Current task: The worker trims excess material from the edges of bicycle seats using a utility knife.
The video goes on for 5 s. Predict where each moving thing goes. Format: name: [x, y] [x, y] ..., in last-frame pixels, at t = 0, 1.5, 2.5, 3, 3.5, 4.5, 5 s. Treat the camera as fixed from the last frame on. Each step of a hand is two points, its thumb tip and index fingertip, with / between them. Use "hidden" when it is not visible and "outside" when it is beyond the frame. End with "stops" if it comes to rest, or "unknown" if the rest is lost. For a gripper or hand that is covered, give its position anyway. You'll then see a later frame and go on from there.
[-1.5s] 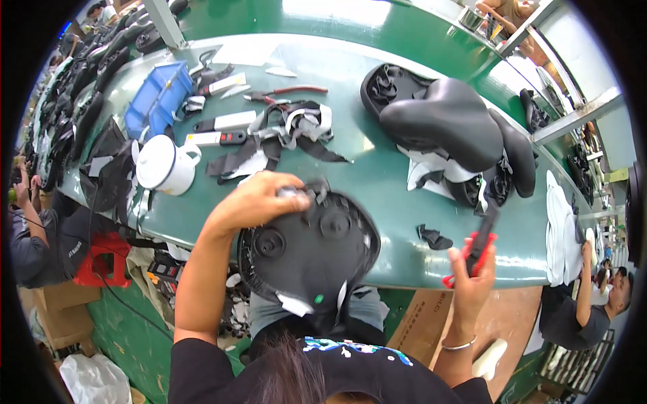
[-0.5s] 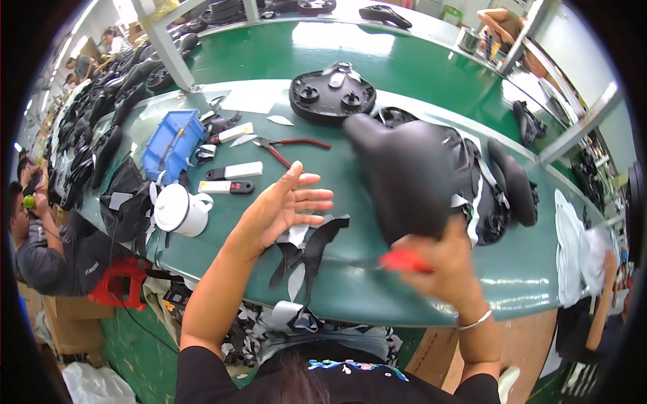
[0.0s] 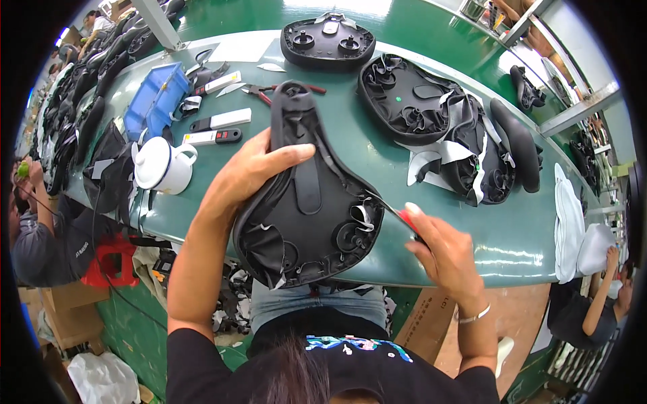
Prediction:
red utility knife: [406, 219] [384, 212] [377, 235] [382, 208] [384, 198] [405, 303] [413, 201]
black bicycle seat: [306, 202] [311, 242] [291, 228] [304, 226] [297, 255] [342, 268] [334, 219]
black and white trim strip: hidden hidden [303, 153] [282, 181] [262, 209] [262, 150] [296, 167]
left hand: [312, 148]/[311, 144] [340, 211]/[323, 222] [303, 140]/[297, 161] [333, 204]/[317, 200] [255, 167]/[270, 204] [162, 107]/[194, 127] [303, 178]/[278, 177]
right hand: [409, 242]/[415, 200] [396, 236]/[388, 194] [385, 261]/[386, 221] [396, 228]/[388, 195] [408, 209]/[384, 182] [396, 326]/[413, 289] [392, 222]/[416, 190]

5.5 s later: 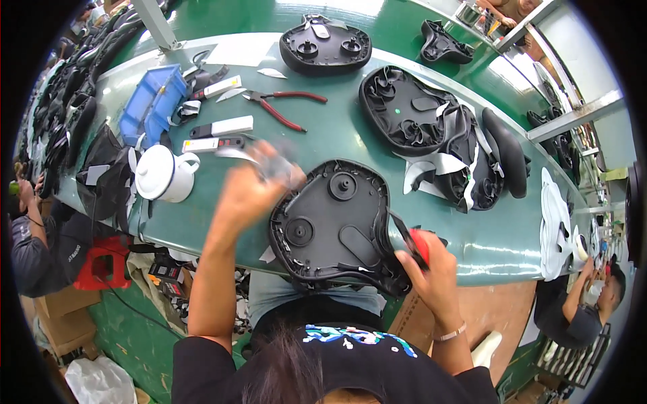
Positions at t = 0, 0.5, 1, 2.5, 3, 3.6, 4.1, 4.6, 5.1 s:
red utility knife: [413, 243] [490, 66] [418, 33] [397, 220] [396, 178] [364, 233] [365, 243] [370, 230] [398, 247]
black bicycle seat: [336, 224] [332, 54] [189, 11] stops
black bicycle seat with green sticker: [444, 44] [444, 44] [411, 4] [296, 228] [305, 236] [296, 234] [300, 230] [301, 206] [323, 252]
black and white trim strip: [265, 162] [262, 89] [332, 102] [311, 143] stops
black and white trim strip: hidden hidden hidden hidden hidden [306, 182] [216, 163] [276, 150] [133, 205]
left hand: [280, 177]/[264, 162] [285, 48]/[290, 58] [319, 107]/[316, 94] [264, 191]/[260, 183] [317, 192]/[289, 182] [292, 163]/[299, 180] [228, 122]/[238, 128] [275, 115]/[285, 130] [113, 164]/[135, 175]
right hand: [393, 257]/[408, 226] [472, 66]/[478, 65] [410, 26]/[410, 27] [366, 245]/[397, 197] [387, 194]/[395, 165] [374, 260]/[367, 223] [371, 267]/[377, 230] [389, 249]/[380, 214] [412, 268]/[397, 239]

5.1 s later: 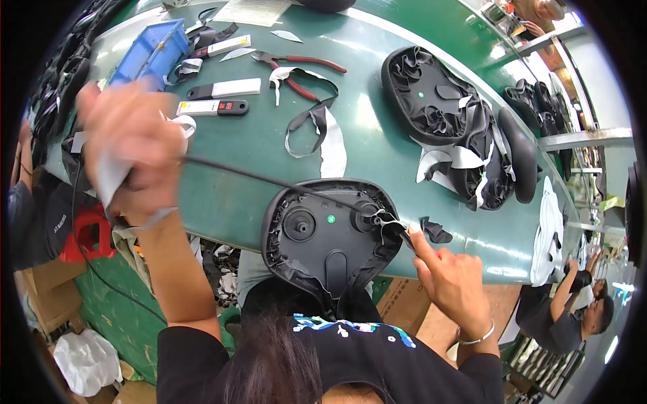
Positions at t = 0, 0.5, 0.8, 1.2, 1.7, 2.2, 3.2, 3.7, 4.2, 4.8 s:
red utility knife: [410, 239] [407, 270] [416, 277] [527, 107] [502, 90] [461, 104] [389, 210] [381, 155] [408, 185] [397, 251]
black bicycle seat with green sticker: [331, 234] [338, 240] [352, 237] outside outside outside hidden hidden hidden hidden
black bicycle seat with green sticker: [522, 103] [522, 103] [522, 103] [522, 103] [502, 79] [400, 37] [323, 181] [313, 213] [326, 228] [351, 231]
black and white trim strip: [318, 126] [318, 126] [318, 126] [318, 126] [326, 108] [345, 127] stops
black and white trim strip: [126, 172] [450, 209] [380, 119] [308, 9] [378, 169] [389, 239] stops
black and white trim strip: hidden hidden hidden hidden hidden hidden hidden hidden [370, 182] [245, 113]
left hand: [107, 123]/[132, 135] [372, 54]/[376, 87] [351, 121]/[325, 97] [307, 76]/[312, 75] [361, 162]/[359, 152] [407, 86]/[369, 43] [313, 138]/[313, 134] [285, 194]/[269, 163] [361, 198]/[359, 184] [253, 112]/[267, 149]
right hand: [420, 262]/[411, 231] [402, 287]/[418, 253] [393, 291]/[404, 268] [514, 98]/[518, 95] [496, 79]/[498, 80] [466, 95]/[430, 74] [389, 242]/[395, 204] [375, 179]/[393, 136] [392, 209]/[412, 162] [395, 270]/[407, 236]

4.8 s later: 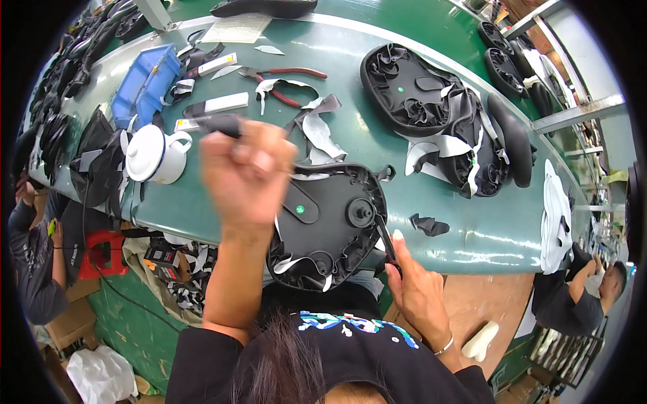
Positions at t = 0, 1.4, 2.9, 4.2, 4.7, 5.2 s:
red utility knife: [388, 245] [390, 174] [406, 233] [431, 231] [484, 59] [470, 48]
black bicycle seat with green sticker: [323, 222] [312, 224] [330, 263] [344, 193] [306, 21] outside
black bicycle seat with green sticker: [503, 71] [503, 71] [503, 71] [503, 71] [503, 71] [430, 37]
black and white trim strip: [222, 125] [365, 123] stops
black and white trim strip: hidden [365, 177] [383, 222] [195, 102] [233, 131] [233, 131]
left hand: [227, 124]/[243, 155] [358, 189]/[359, 181] [392, 210]/[376, 222] [240, 111]/[231, 101] [253, 27]/[272, 38] [351, 84]/[344, 71]
right hand: [388, 266]/[395, 230] [383, 191]/[394, 160] [419, 263]/[412, 228] [406, 237]/[423, 208] [464, 55]/[470, 50] [460, 48]/[460, 50]

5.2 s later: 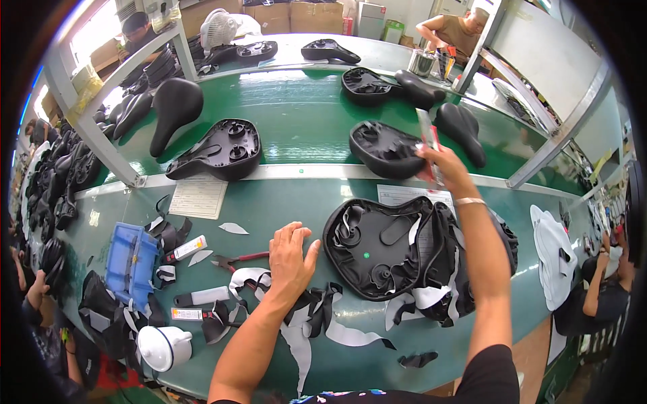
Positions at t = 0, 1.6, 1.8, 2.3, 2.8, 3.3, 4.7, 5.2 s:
red utility knife: [430, 148] [437, 251] [279, 361] [239, 379] [245, 380] [217, 380] [388, 136] [428, 113]
red-handled pliers: [243, 263] [243, 263] [243, 263] [286, 322] [278, 357] [233, 334] hidden [249, 267]
black bicycle seat with green sticker: [387, 149] [361, 217] stops
black bicycle seat: [419, 89] [419, 89] [419, 89] [419, 89] [419, 89] [419, 89] [335, 80] [290, 53]
black bicycle seat: [462, 129] [462, 129] [462, 129] [462, 129] [462, 129] [462, 129] [374, 111] [388, 124]
black and white trim strip: [288, 318] [268, 304] [257, 297] [286, 367] [274, 380] [264, 387] hidden hidden
black and white trim strip: [339, 323] [367, 328] [371, 346] stops
left hand: [318, 246]/[309, 233] [343, 344]/[333, 323] [268, 364]/[283, 349] [234, 390]/[248, 370] [249, 396]/[253, 376] [221, 389]/[230, 375] [323, 85]/[305, 96] [302, 68]/[285, 51]
right hand: [420, 154]/[421, 152] [412, 263]/[413, 244] [264, 331]/[256, 306] [283, 332]/[286, 314] [290, 376]/[292, 366] [224, 348]/[244, 353] [385, 153]/[398, 141] [425, 143]/[427, 125]

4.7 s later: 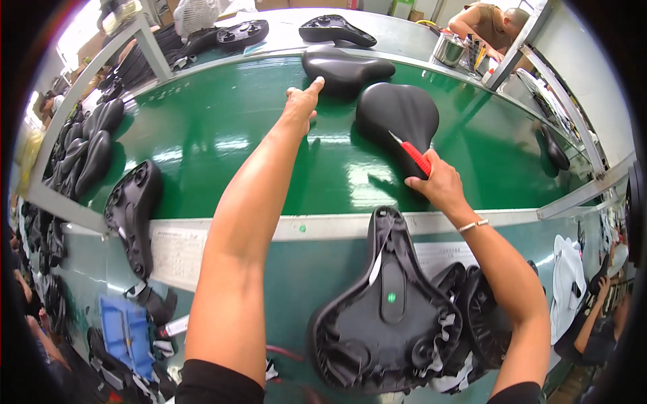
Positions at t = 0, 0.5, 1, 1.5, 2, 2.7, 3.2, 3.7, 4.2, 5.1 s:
red utility knife: [416, 157] [484, 152] outside outside outside outside outside outside outside outside
black bicycle seat: [344, 71] [268, 49] outside outside outside outside outside outside outside outside
black bicycle seat: [398, 121] [433, 174] [486, 399] stops
left hand: [327, 80]/[304, 92] [293, 71]/[264, 42] outside outside/[273, 399] outside outside outside outside outside outside
right hand: [411, 181]/[428, 165] [475, 200]/[476, 163] outside outside outside outside outside outside outside outside

